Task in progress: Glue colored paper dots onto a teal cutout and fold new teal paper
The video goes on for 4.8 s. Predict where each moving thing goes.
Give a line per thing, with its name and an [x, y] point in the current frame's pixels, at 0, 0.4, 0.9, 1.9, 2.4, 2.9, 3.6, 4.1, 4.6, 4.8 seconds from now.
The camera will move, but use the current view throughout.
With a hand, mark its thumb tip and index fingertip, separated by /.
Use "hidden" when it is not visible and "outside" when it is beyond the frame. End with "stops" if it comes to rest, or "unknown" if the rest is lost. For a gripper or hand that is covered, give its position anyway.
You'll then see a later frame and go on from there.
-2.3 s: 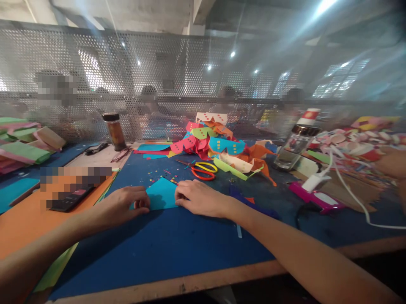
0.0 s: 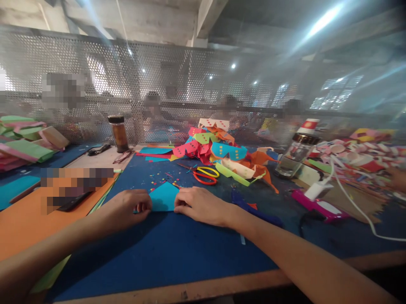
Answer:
left hand: [145, 208]/[147, 213] [147, 206]/[147, 210] [147, 205]/[142, 209] [143, 207]/[135, 208] [139, 208]/[132, 208] [138, 208]/[129, 209] [135, 208]/[126, 209] [133, 208]/[126, 210] [134, 209]/[132, 208] [133, 209]/[132, 210]
right hand: [175, 210]/[177, 212] [175, 209]/[178, 209] [176, 208]/[179, 208] [178, 208]/[181, 207] [178, 208]/[181, 208] [183, 208]/[184, 207] [189, 210]/[191, 207] [189, 210]/[192, 207] [193, 209]/[194, 207] [194, 209]/[192, 207]

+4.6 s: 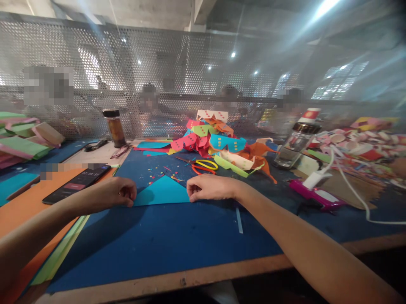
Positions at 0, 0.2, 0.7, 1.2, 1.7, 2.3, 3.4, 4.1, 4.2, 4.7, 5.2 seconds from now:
left hand: [133, 203]/[131, 202] [132, 203]/[131, 204] [132, 203]/[137, 204] [138, 199]/[142, 205] [142, 200]/[146, 203] [142, 200]/[154, 205] [143, 203]/[159, 205] [146, 203]/[162, 205] [145, 203]/[163, 204] [145, 203]/[156, 207] [141, 203]/[159, 205]
right hand: [192, 201]/[192, 199] [192, 201]/[191, 199] [190, 200]/[189, 201] [182, 199]/[180, 200] [176, 201]/[177, 201] [175, 201]/[172, 200] [174, 202]/[164, 204] stops

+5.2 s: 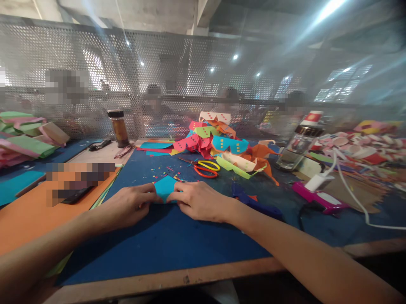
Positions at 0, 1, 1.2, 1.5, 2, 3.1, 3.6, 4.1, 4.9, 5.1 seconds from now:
left hand: [145, 202]/[163, 205] [143, 202]/[161, 204] [142, 203]/[161, 204] [144, 203]/[162, 203] [143, 203]/[162, 205] [139, 202]/[154, 208] [141, 201]/[153, 208] [139, 204]/[166, 204] [139, 204]/[160, 205] [139, 204]/[165, 203]
right hand: [180, 202]/[169, 202] [181, 201]/[173, 203] [181, 201]/[173, 203] [181, 201]/[173, 203] [180, 202]/[169, 203] [181, 201]/[175, 205] [182, 200]/[178, 205] [181, 201]/[168, 202] [182, 201]/[172, 202] [182, 201]/[168, 201]

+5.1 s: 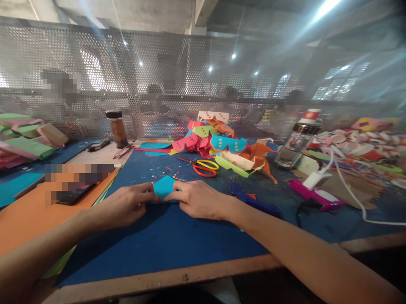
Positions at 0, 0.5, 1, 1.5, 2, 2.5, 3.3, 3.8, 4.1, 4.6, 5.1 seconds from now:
left hand: [138, 204]/[164, 202] [139, 204]/[159, 205] [138, 202]/[154, 206] [139, 201]/[147, 209] [138, 201]/[152, 207] [139, 201]/[150, 207] [138, 201]/[151, 206] [153, 199]/[151, 202] [155, 199]/[150, 201] [151, 199]/[151, 202] [147, 200]/[147, 202]
right hand: [180, 200]/[167, 201] [181, 200]/[170, 202] [180, 199]/[174, 203] [183, 197]/[180, 205] [182, 198]/[176, 204] [183, 198]/[179, 204] [183, 198]/[180, 204] [177, 200]/[176, 199] stops

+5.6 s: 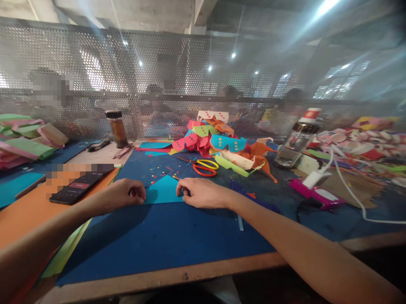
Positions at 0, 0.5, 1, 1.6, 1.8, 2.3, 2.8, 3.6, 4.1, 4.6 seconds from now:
left hand: [143, 200]/[141, 202] [138, 202]/[137, 202] [133, 203]/[131, 203] [129, 203]/[127, 204] [127, 203]/[124, 204] [124, 204]/[122, 204] [123, 200]/[123, 204] [150, 198]/[150, 203] stops
right hand: [188, 196]/[179, 197] [195, 197]/[188, 194] [199, 198]/[193, 195] [206, 196]/[197, 195] [208, 196]/[198, 195] [211, 196]/[198, 195] [180, 204]/[180, 200] [183, 199]/[182, 202] [184, 202]/[184, 204] [180, 203]/[183, 204]

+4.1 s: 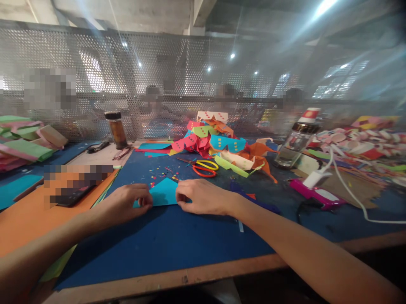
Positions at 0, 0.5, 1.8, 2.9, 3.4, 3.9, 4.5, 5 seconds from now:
left hand: [147, 203]/[147, 208] [149, 203]/[147, 207] [147, 202]/[139, 203] [140, 202]/[134, 203] stops
right hand: [183, 203]/[183, 205] [179, 205]/[182, 205] [181, 202]/[185, 202] [187, 202]/[189, 200] [193, 202]/[192, 200] stops

